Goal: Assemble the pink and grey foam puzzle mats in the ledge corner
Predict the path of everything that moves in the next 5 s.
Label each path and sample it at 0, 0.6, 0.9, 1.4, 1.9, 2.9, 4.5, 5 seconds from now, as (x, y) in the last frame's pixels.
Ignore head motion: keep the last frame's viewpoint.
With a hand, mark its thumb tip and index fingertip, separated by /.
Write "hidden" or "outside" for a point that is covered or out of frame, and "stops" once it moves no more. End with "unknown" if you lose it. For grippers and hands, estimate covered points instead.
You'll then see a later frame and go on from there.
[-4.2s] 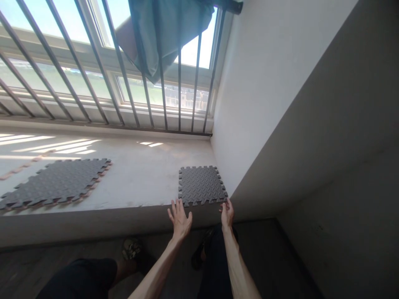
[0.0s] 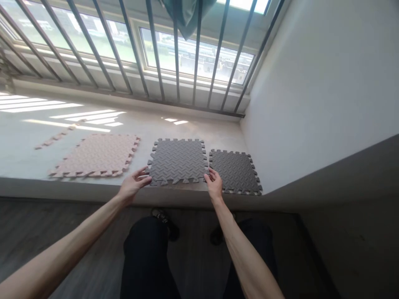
grey foam puzzle mat: (178, 160) (187, 167) (188, 167) (188, 166) (187, 166) (178, 168) stops
pink foam puzzle mat: (98, 154) (98, 154) (98, 154) (98, 154) (98, 154) (98, 154) (165, 164) (210, 162)
left hand: (153, 177)/(149, 168) (164, 180)/(160, 173) (169, 184)/(168, 171) (177, 195)/(183, 181) (177, 196)/(183, 181) (175, 197)/(182, 180) (161, 190)/(165, 181) unknown
right hand: (204, 174)/(208, 169) (209, 186)/(212, 177) (214, 188)/(213, 178) (213, 193)/(208, 184) (206, 179)/(207, 171) (202, 160)/(208, 152) (188, 172)/(190, 166) (232, 172)/(232, 167)

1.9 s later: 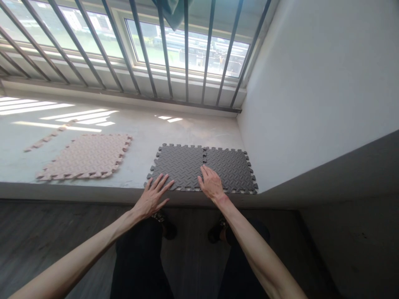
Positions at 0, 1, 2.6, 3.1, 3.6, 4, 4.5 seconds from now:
pink foam puzzle mat: (89, 155) (89, 155) (156, 164) (203, 161) (206, 162) (210, 148) (222, 138)
left hand: (168, 197)/(174, 182) (166, 198)/(173, 181) (148, 192)/(152, 182) unknown
right hand: (198, 179)/(200, 170) (196, 159)/(202, 150) (177, 173)/(181, 166) (225, 172)/(226, 166) (229, 172)/(232, 166) (235, 158)/(238, 153) unknown

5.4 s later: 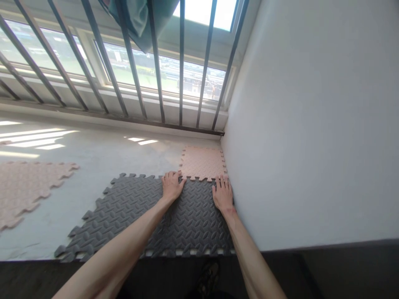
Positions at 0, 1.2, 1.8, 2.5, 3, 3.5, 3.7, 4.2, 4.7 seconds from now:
pink foam puzzle mat: (24, 188) (24, 188) (25, 193) (87, 199) (143, 173) (164, 159) (162, 158) (161, 159) (159, 160)
left hand: (185, 179)/(181, 173) (184, 215)/(182, 193) outside (88, 226)/(92, 225) (84, 196)/(78, 188) (129, 169)/(126, 165) (132, 171)/(126, 163) (133, 178)/(131, 169) (141, 187)/(145, 172)
right hand: (214, 186)/(217, 176) (203, 211)/(209, 197) (202, 220)/(209, 204) (128, 211)/(127, 211) (151, 188)/(161, 180) (175, 171)/(179, 164) (174, 173)/(180, 166) (175, 181)/(175, 172) (166, 189)/(170, 178)

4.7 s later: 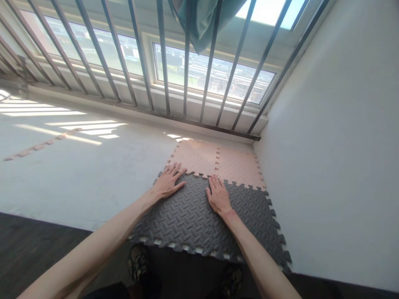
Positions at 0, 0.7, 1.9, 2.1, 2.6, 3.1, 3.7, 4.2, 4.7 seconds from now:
left hand: (185, 182)/(187, 169) (187, 185)/(183, 168) (175, 179)/(175, 169) (174, 179)/(174, 170) (173, 179)/(175, 170) (177, 179)/(175, 167) (180, 175)/(176, 163) stops
right hand: (208, 189)/(209, 178) (196, 185)/(201, 173) (176, 178)/(177, 173) (175, 176)/(176, 178) (174, 177)/(176, 174) (205, 169)/(210, 160) (203, 168)/(215, 160) (204, 156)/(213, 149) (205, 154)/(215, 148)

